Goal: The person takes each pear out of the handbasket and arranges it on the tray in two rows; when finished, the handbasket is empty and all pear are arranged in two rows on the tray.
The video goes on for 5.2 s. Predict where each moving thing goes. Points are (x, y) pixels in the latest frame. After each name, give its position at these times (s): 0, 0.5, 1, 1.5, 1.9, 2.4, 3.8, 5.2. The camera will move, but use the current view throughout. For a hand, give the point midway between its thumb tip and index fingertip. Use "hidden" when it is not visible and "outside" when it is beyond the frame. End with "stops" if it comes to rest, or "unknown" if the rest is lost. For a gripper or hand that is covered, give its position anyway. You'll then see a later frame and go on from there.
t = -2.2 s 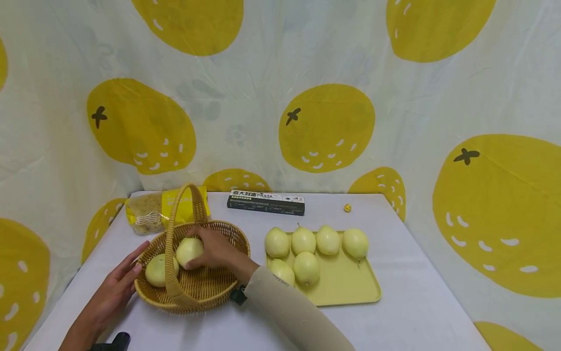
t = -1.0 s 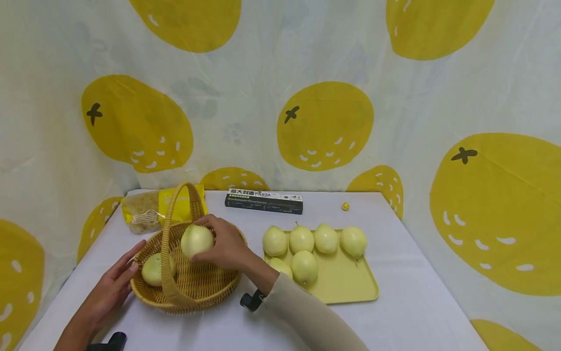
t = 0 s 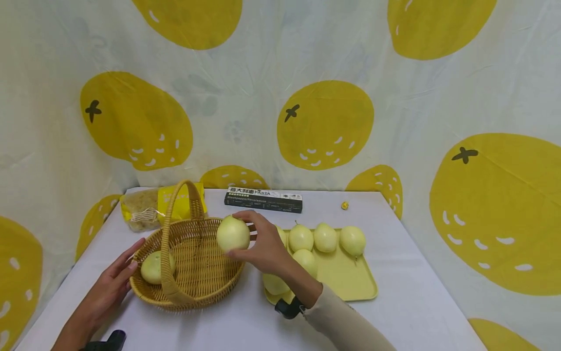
pale yellow pear: (232, 235) (259, 235) (285, 239) (312, 239) (328, 242) (341, 253) (332, 269) (332, 272)
right hand: (233, 235) (261, 235) (288, 239) (315, 239) (332, 241) (346, 250) (336, 268) (326, 247)

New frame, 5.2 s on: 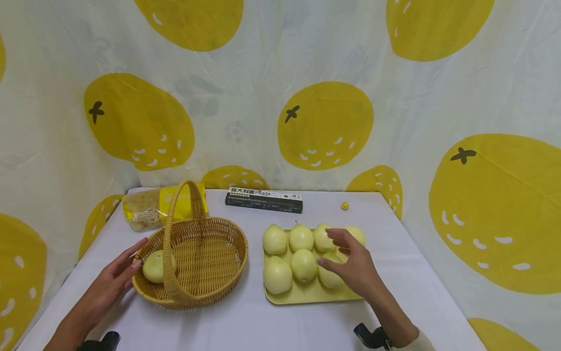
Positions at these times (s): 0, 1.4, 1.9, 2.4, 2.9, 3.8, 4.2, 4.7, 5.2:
pale yellow pear: (159, 266) (159, 266) (159, 266) (159, 266) (159, 266) (159, 267) (160, 268) (170, 259) (187, 249)
right hand: (326, 246) (237, 235) (216, 239) (195, 245) (174, 254) (153, 269) (156, 270) (171, 259) (184, 249)

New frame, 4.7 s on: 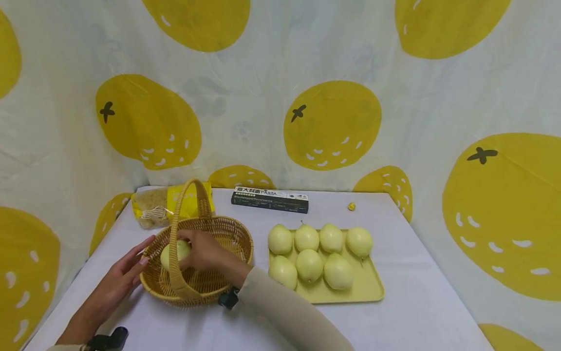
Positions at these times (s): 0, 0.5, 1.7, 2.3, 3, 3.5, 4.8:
pale yellow pear: (176, 256) (193, 247) (240, 235) (282, 238) (325, 243) (354, 250) (368, 273)
right hand: (177, 257) (190, 247) (243, 232) (287, 235) (331, 240) (361, 244) (373, 267)

